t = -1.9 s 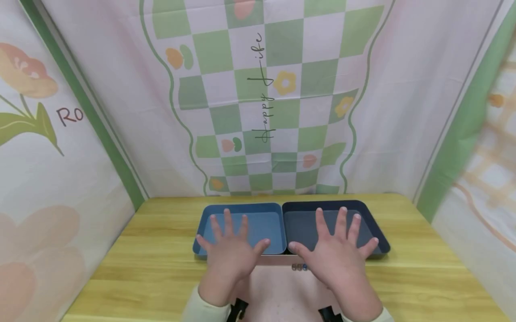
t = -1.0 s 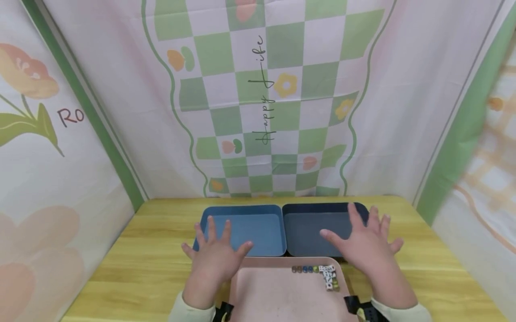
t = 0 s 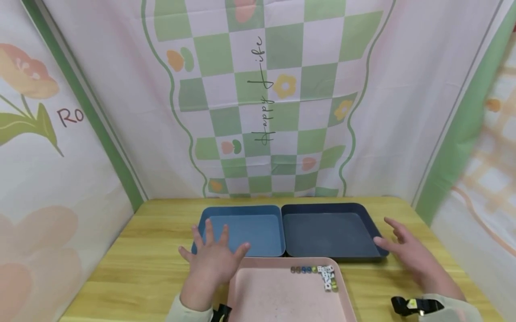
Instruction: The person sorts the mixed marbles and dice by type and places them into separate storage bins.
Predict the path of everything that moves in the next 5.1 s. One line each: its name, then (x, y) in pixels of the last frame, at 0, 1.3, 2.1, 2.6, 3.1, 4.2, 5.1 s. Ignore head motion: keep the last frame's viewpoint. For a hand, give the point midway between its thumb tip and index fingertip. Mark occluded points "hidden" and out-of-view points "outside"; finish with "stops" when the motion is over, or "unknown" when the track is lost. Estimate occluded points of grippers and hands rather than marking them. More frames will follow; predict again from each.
right hand: (392, 226) (384, 239) (384, 239) unknown

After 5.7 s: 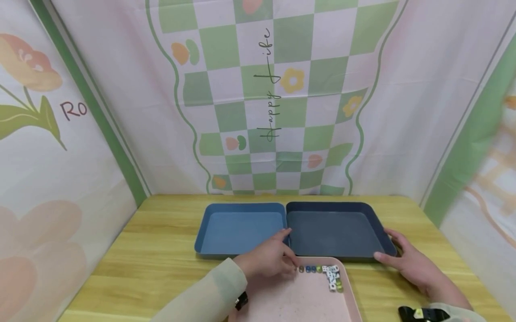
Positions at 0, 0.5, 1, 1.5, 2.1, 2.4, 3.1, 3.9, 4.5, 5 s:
dark glass marble: (295, 269) (296, 267) (291, 254) (267, 233) (242, 220) (240, 220) (249, 213) stops
left hand: (307, 271) (309, 266) (303, 257) (280, 235) (254, 221) (252, 222) (251, 211) (260, 217) (282, 228) (301, 250)

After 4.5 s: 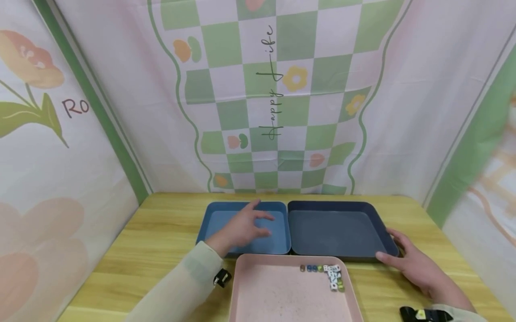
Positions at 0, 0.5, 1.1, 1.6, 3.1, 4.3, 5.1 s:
left hand: (284, 227) (303, 250) (314, 265) (314, 269) stops

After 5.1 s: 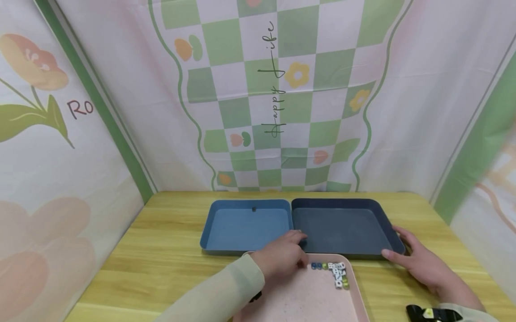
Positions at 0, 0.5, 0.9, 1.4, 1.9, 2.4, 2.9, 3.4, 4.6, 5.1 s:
reddish-brown glass marble: hidden hidden hidden (299, 248) (276, 227) (251, 221) (245, 220) (234, 209) stops
left hand: (315, 267) (316, 268) (319, 269) (310, 251) (288, 231) (264, 222) (257, 220) (257, 210) (275, 219) (293, 231)

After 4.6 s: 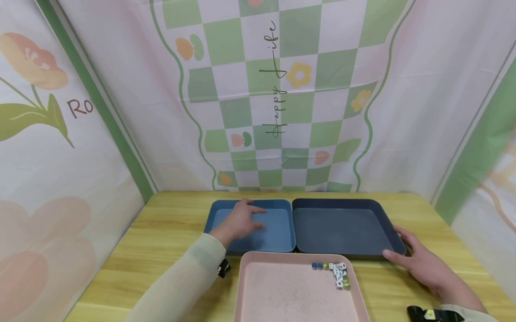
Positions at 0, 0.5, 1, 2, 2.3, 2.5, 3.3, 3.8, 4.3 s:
left hand: (276, 219) (294, 232) (309, 246) (325, 268) (324, 268) (323, 266) (321, 271) (320, 274) (318, 276)

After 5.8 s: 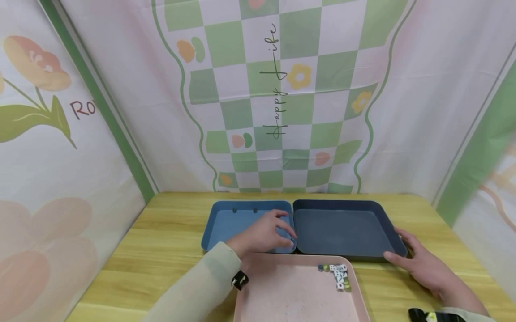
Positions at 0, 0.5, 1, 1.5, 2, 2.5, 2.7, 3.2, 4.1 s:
blue glass marble: (293, 240) (264, 220) (246, 218) (244, 216) (241, 213) stops
left hand: (305, 243) (277, 222) (259, 218) (257, 216) (257, 214) (256, 216) (257, 217) (268, 219) (316, 244)

